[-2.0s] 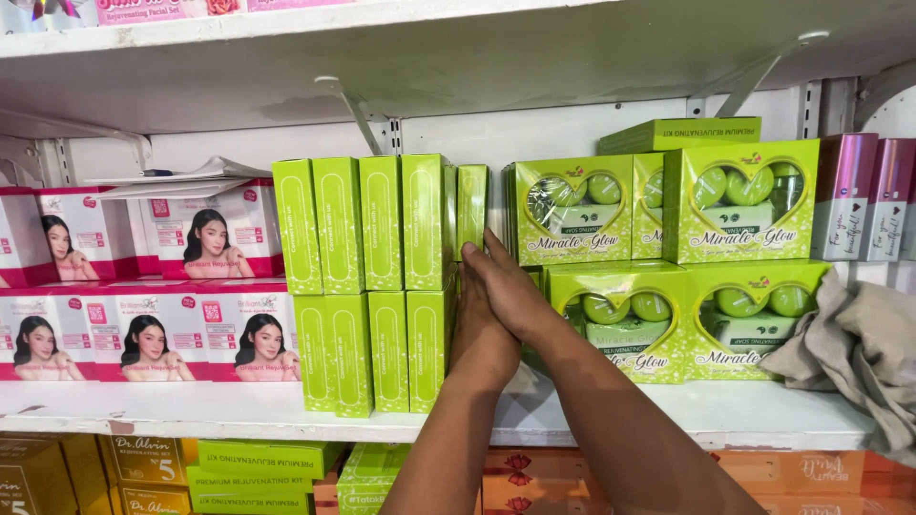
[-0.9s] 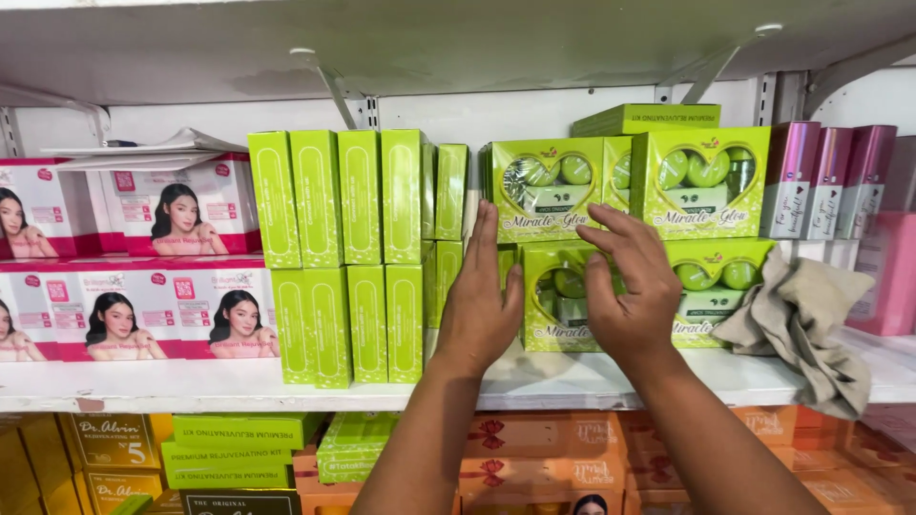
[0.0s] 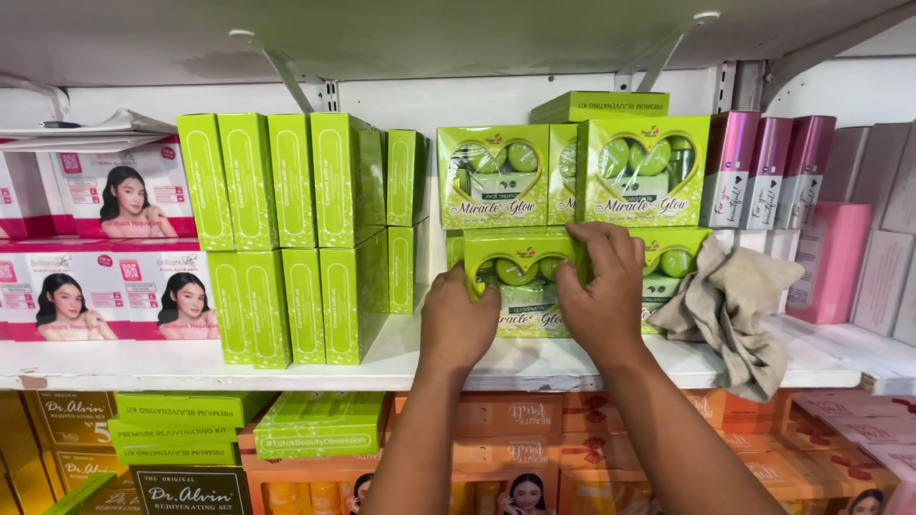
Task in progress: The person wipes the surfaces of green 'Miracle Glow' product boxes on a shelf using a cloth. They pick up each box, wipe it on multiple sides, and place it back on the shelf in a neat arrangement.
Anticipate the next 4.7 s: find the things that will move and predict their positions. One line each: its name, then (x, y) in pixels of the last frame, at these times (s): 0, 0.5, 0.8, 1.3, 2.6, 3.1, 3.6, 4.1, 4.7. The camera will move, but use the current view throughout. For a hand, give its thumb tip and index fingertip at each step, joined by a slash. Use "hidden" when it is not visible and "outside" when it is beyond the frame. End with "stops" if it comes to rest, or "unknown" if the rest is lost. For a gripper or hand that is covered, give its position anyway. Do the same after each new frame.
beige cloth: (730, 308) (730, 308) (730, 308) (732, 329) (618, 208) (657, 207) (642, 249) (599, 247) (500, 300)
green Miracle Glow box: (527, 283) (545, 300) (566, 303) (660, 284) (586, 304) (578, 291) (536, 257) (519, 256) (545, 241)
left hand: (493, 289)/(474, 273) (506, 261)/(468, 270) (506, 251)/(473, 271) (572, 235)/(547, 261) (551, 252)/(545, 254) (524, 247)/(542, 273) (468, 256)/(504, 239) (458, 265)/(493, 242) (480, 280)/(511, 255)
right hand: (569, 266)/(569, 230) (575, 265)/(579, 232) (596, 276)/(606, 225) (679, 307)/(729, 225) (610, 249)/(614, 198) (666, 222)/(673, 181) (622, 307)/(663, 267) (592, 297)/(600, 248) (512, 365)/(490, 316)

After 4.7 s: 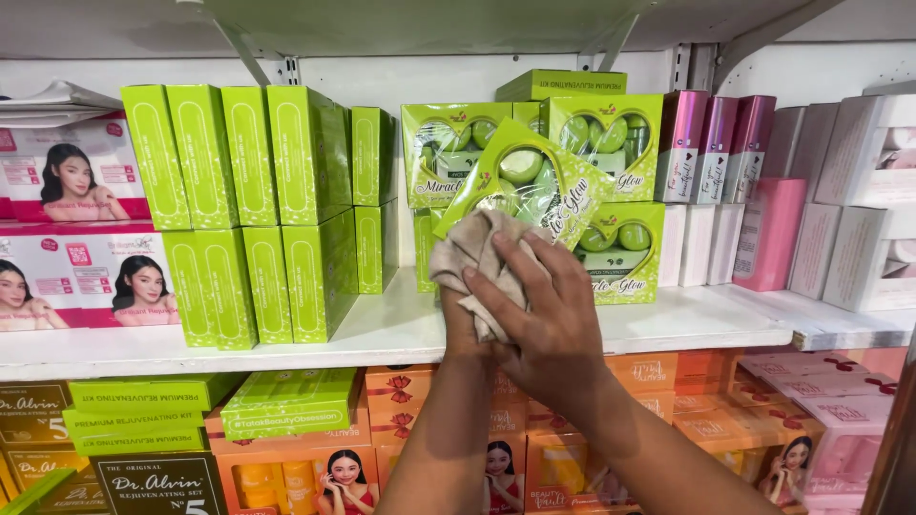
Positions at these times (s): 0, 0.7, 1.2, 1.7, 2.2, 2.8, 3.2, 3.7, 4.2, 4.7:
beige cloth: (479, 260) (514, 234) (634, 235) (650, 268) (501, 222) (520, 229) (696, 211) (732, 281) (724, 289) (724, 289)
green Miracle Glow box: (524, 197) (535, 186) (564, 184) (567, 235) (566, 230) (553, 226) (559, 230) (552, 226) (406, 222) (389, 246)
left hand: (458, 245)/(488, 220) (449, 229)/(515, 201) (442, 232)/(479, 195) (504, 242)/(522, 222) (484, 242)/(517, 224) (487, 238)/(510, 222) (520, 240)/(524, 219) (538, 246)/(529, 222) (449, 247)/(378, 197) (420, 259)/(367, 220)
right hand: (492, 322)/(471, 272) (498, 281)/(503, 233) (583, 248)/(660, 184) (628, 237)/(641, 199) (473, 281)/(471, 223) (527, 292)/(494, 241) (685, 251)/(711, 189) (673, 250)/(703, 213) (461, 277)/(441, 227) (425, 277)/(418, 236)

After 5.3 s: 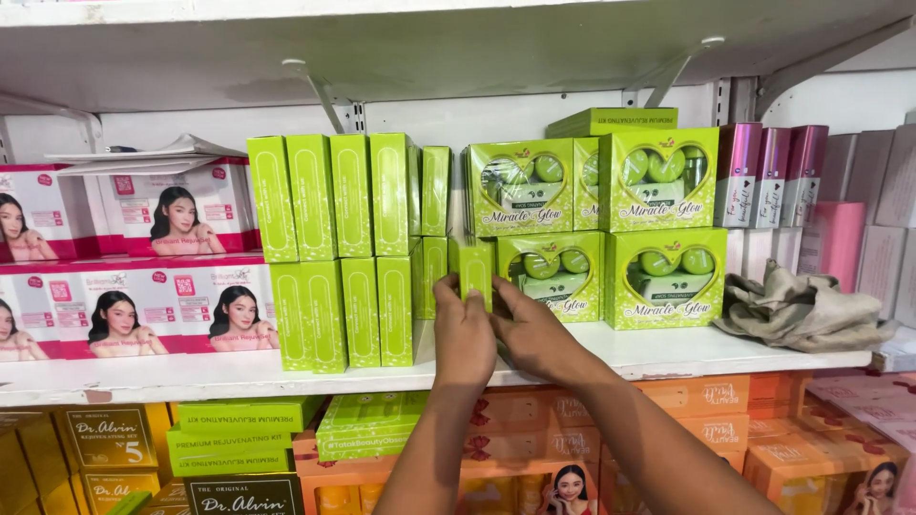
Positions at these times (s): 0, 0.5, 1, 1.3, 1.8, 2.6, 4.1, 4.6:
left hand: (470, 290)/(457, 277) (468, 288)/(433, 255) (483, 302)/(454, 236) (485, 300)/(458, 241) (488, 303)/(459, 249) (482, 303)/(463, 271) (493, 324)/(466, 277) (490, 311)/(470, 266)
right hand: (482, 311)/(485, 274) (469, 297)/(477, 269) (487, 298)/(480, 244) (488, 301)/(475, 249) (492, 309)/(478, 267) (488, 322)/(472, 270) (497, 332)/(466, 289) (497, 321)/(480, 284)

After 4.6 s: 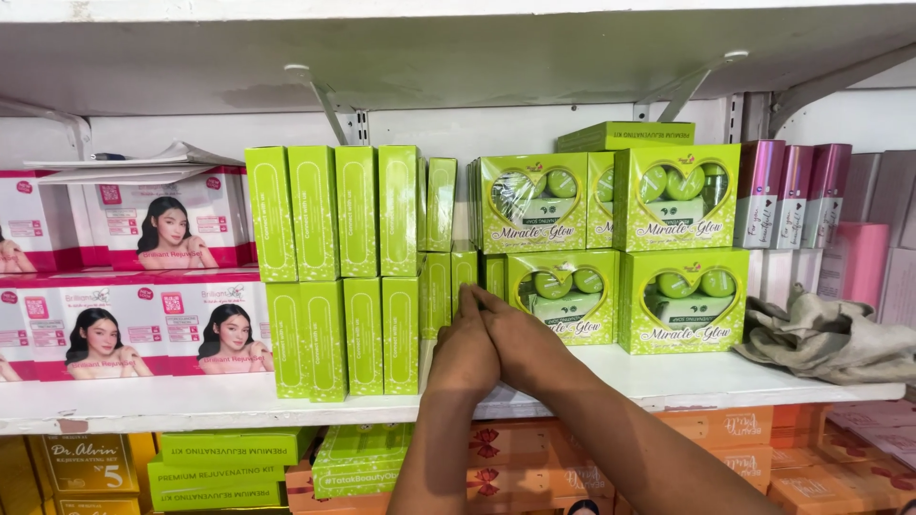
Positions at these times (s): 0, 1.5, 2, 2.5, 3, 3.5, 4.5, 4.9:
green Miracle Glow box: (531, 203) (558, 190) (563, 190) (555, 191) (555, 191) (555, 193) (554, 172) (649, 202)
left hand: (481, 334)/(460, 283) (553, 202)/(490, 185) (549, 188)/(470, 186) (547, 185)/(457, 181) (549, 186)/(488, 198) (548, 186)/(497, 185) (496, 179)/(502, 186) (567, 211)/(552, 195)
right hand: (488, 345)/(470, 303) (546, 255)/(570, 198) (546, 253)/(551, 197) (533, 255)/(546, 197) (531, 255)/(545, 201) (542, 254)/(555, 205) (581, 223)/(623, 166) (672, 248)/(728, 197)

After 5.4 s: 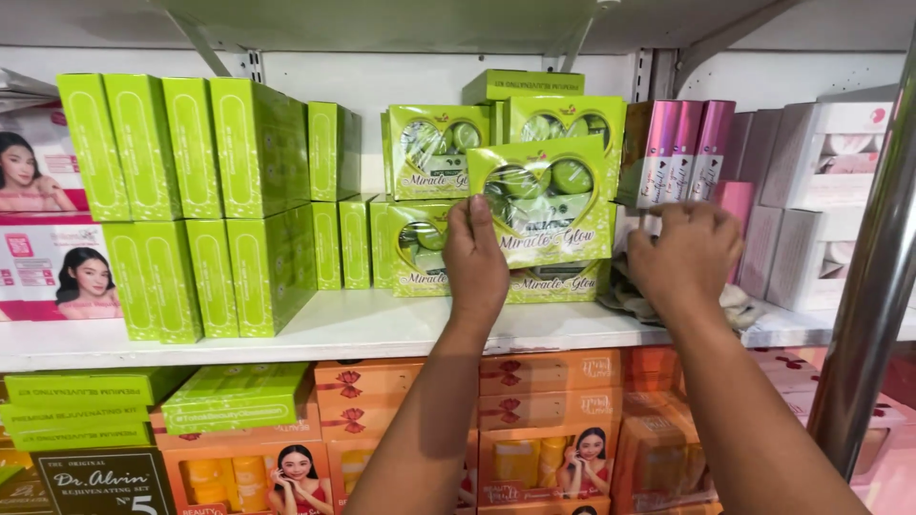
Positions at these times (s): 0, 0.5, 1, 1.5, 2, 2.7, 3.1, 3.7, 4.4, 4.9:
beige cloth: (680, 300) (684, 310) (704, 218) (533, 169) (559, 153) (521, 216) (518, 210) (586, 221) (535, 185) (532, 223)
green Miracle Glow box: (540, 202) (516, 218) (509, 215) (497, 221) (513, 224) (491, 182) (488, 168) (510, 195) (501, 209) (503, 216)
left hand: (479, 201)/(489, 208) (457, 222)/(468, 233) (445, 216)/(460, 222) (448, 213)/(463, 215) (441, 217)/(467, 224) (430, 215)/(449, 210) (412, 218)/(470, 188) (434, 213)/(433, 183) (434, 218)/(460, 213) (437, 222)/(460, 220)
right hand: (641, 231)/(657, 212) (610, 304)/(641, 258) (702, 219)/(714, 193) (496, 180)/(500, 140) (527, 150)/(543, 121) (483, 242)/(471, 201) (450, 237)/(497, 147) (538, 211)/(601, 124) (515, 161)/(566, 91) (484, 203)/(490, 158)

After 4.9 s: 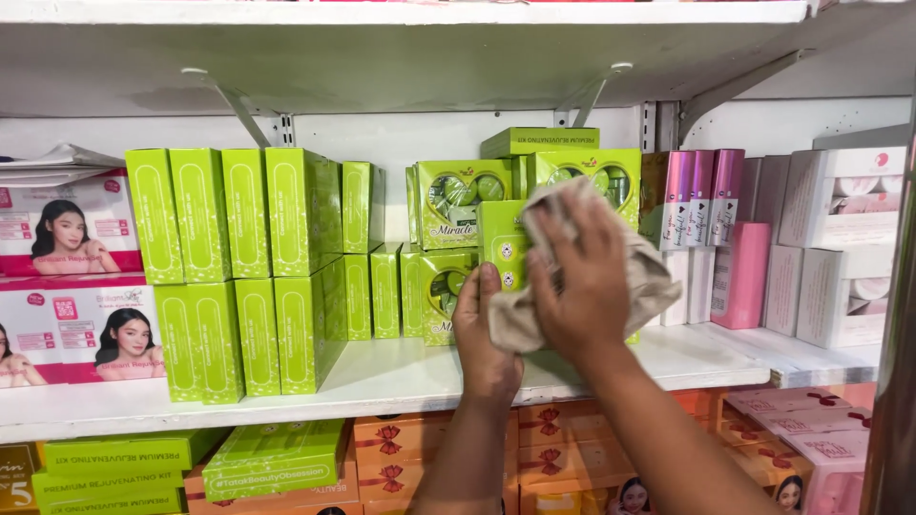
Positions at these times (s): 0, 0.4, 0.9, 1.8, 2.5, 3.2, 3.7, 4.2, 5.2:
beige cloth: (580, 272) (589, 293) (696, 309) (685, 311) stops
green Miracle Glow box: (547, 265) (545, 261) (572, 259) (379, 221) (379, 201) (380, 204) (386, 205) (384, 204) (378, 201)
left hand: (483, 272)/(503, 269) (483, 272)/(503, 266) (516, 268)/(532, 270) (398, 251)/(360, 233) (400, 226)/(356, 195) (377, 271)/(360, 212) (383, 276)/(370, 225) (376, 278)/(366, 227) (384, 276)/(393, 258)
right hand: (533, 254)/(539, 212) (601, 250)/(613, 269) (682, 282)/(700, 281) (420, 279)/(411, 229) (383, 223)/(397, 199) (389, 221)/(402, 199) (392, 221)/(406, 200) (396, 235)/(402, 208) (405, 273)/(404, 241)

